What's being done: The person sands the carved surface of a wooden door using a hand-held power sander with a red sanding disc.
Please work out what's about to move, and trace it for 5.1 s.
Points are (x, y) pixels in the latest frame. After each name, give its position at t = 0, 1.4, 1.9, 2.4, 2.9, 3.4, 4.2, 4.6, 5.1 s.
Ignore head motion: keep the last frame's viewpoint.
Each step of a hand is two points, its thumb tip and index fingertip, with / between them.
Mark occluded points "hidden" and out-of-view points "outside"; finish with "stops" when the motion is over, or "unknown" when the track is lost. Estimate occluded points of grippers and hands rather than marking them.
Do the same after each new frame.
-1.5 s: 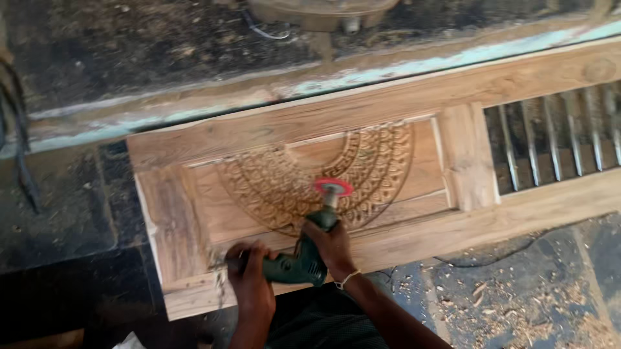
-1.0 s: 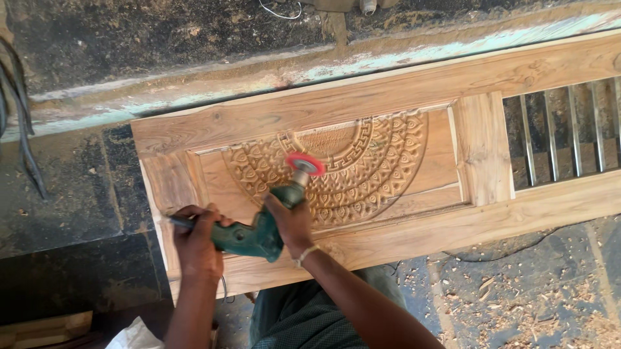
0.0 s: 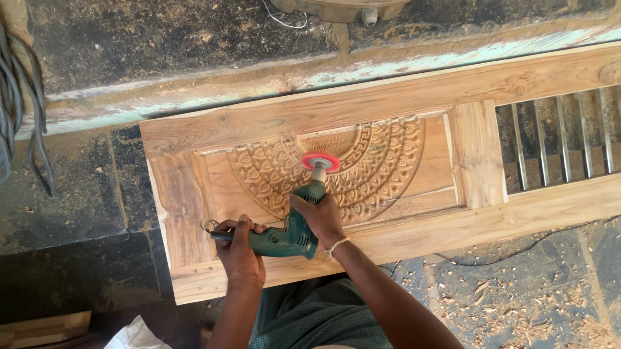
green power drill with red sanding disc: (299, 221) (338, 226) (332, 232) (360, 214) (362, 214) (357, 223) (250, 191) (236, 180) (240, 172)
left hand: (245, 219)/(235, 225) (294, 252)/(300, 251) (288, 257)/(291, 257) (322, 243)/(319, 237) (328, 253)/(325, 247) (319, 257)/(319, 248) (206, 165)/(198, 167) (197, 141)/(190, 146) (201, 135)/(192, 139)
right hand: (290, 198)/(296, 205) (321, 209)/(339, 201) (315, 217)/(338, 206) (342, 196)/(349, 194) (343, 202)/(353, 196) (338, 208)/(347, 204) (255, 162)/(259, 164) (246, 154)/(248, 157) (246, 144)/(250, 147)

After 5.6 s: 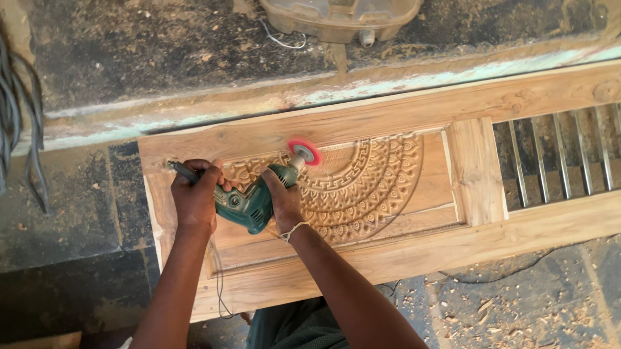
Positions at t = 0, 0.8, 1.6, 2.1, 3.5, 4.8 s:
green power drill with red sanding disc: (261, 196) (281, 213) (320, 226) (338, 205) (330, 230) (318, 212)
left hand: (220, 163)/(211, 168) (233, 189)/(226, 193) (275, 238)/(272, 243) (297, 212)/(294, 210) (292, 258)/(291, 256) (270, 194)/(266, 198)
right hand: (264, 169)/(264, 173) (280, 187)/(283, 194) (306, 207)/(308, 209) (331, 181)/(338, 182) (312, 213)/(319, 211) (317, 186)/(316, 188)

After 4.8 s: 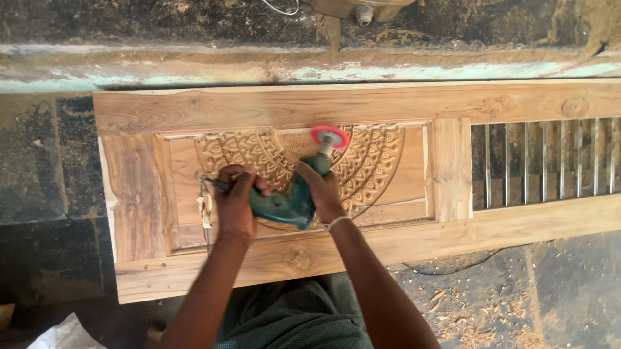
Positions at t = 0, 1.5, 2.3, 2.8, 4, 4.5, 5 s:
green power drill with red sanding disc: (300, 193) (317, 233) (308, 226) (257, 209) (249, 209) (331, 193) (356, 189)
left hand: (250, 172)/(246, 175) (270, 259)/(281, 255) (254, 234)/(258, 231) (208, 176)/(201, 184) (197, 185)/(190, 191) (288, 209)/(284, 215) (318, 201)/(315, 197)
right hand: (300, 166)/(298, 169) (305, 220)/(331, 205) (298, 211)/(322, 206) (257, 188)/(277, 191) (246, 189)/(271, 198) (319, 181)/(342, 172) (347, 172)/(371, 167)

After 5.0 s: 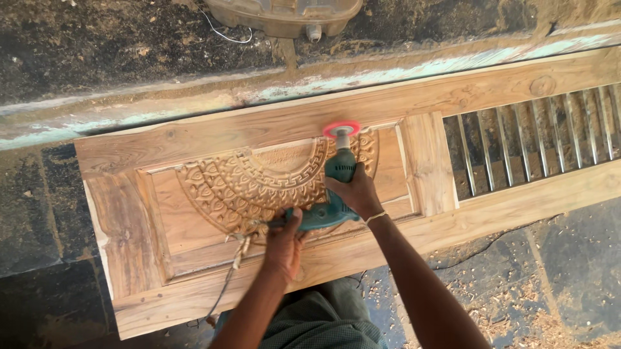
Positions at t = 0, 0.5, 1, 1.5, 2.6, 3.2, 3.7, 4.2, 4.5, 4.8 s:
green power drill with red sanding disc: (336, 194) (334, 203) (333, 210) (332, 213) (320, 222) (322, 222) (300, 216) (299, 208) (289, 216) (272, 199)
left hand: (299, 212)/(297, 208) (296, 229)/(295, 222) (299, 241)/(297, 234) (295, 245)/(293, 238) (278, 250)/(278, 241) (278, 252)/(280, 240) (244, 207)/(246, 214) (248, 181)/(238, 187) (242, 185)/(229, 192) (228, 155)/(213, 158)
right hand: (325, 178)/(350, 170) (322, 190)/(347, 174) (320, 198)/(341, 178) (317, 201)/(341, 177) (305, 211)/(328, 195) (310, 211)/(335, 195) (296, 201)/(322, 196) (295, 192)/(315, 198) (287, 197)/(309, 204) (273, 179)/(295, 182)

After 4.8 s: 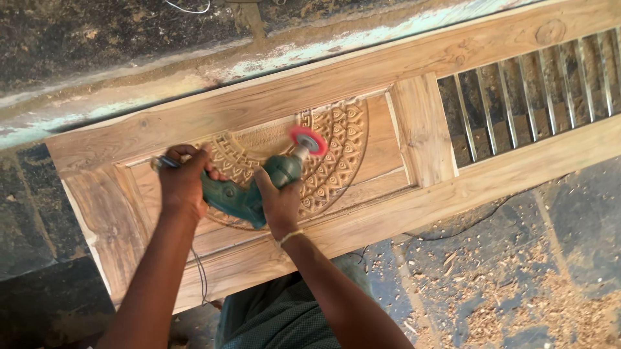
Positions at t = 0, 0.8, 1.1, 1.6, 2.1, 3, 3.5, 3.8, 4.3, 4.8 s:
green power drill with red sanding disc: (259, 191) (265, 177) (251, 185) (260, 197) (290, 210) (212, 212) (198, 220) (190, 226) (173, 208) (145, 205)
left hand: (208, 148)/(192, 152) (214, 144)/(198, 152) (194, 156)/(180, 165) (201, 180)/(191, 191) (235, 214)/(229, 225) (146, 220)/(136, 234) (129, 227)/(114, 236) (116, 224)/(104, 237) (100, 196)/(82, 211) (80, 165)/(58, 178)
right hand: (257, 170)/(283, 171) (263, 157)/(288, 163) (245, 167)/(273, 170) (254, 174)/(278, 176) (278, 180)/(295, 183) (193, 181)/(208, 189) (182, 187)/(208, 189) (182, 195)/(216, 196) (166, 174)/(184, 180) (158, 165)/(171, 162)

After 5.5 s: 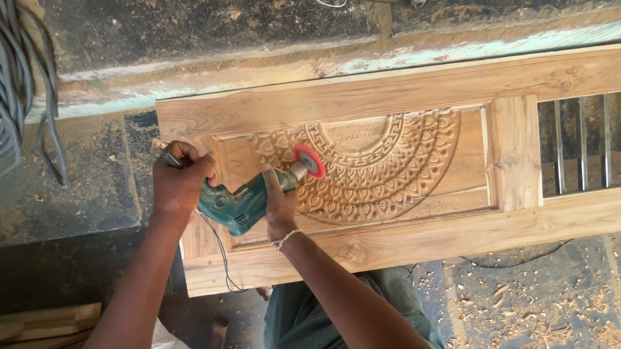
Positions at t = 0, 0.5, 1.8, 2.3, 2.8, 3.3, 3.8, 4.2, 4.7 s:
green power drill with red sanding disc: (251, 200) (240, 164) (278, 225) (269, 205) (277, 236) (349, 260) (332, 256) (320, 247) (300, 231)
left hand: (211, 155)/(195, 161) (208, 109)/(190, 111) (232, 192)/(214, 204) (225, 167)/(205, 177) (231, 205)/(214, 217) (292, 243)/(278, 258) (269, 247)/(259, 268) (259, 229)/(245, 249) (239, 208)/(224, 224)
right hand: (266, 167)/(266, 175) (260, 137)/(257, 146) (286, 194)/(285, 198) (277, 174)/(275, 183) (284, 207)/(285, 213) (345, 224)/(363, 234) (323, 223)/(345, 228) (316, 210)/(332, 218) (299, 198)/(302, 211)

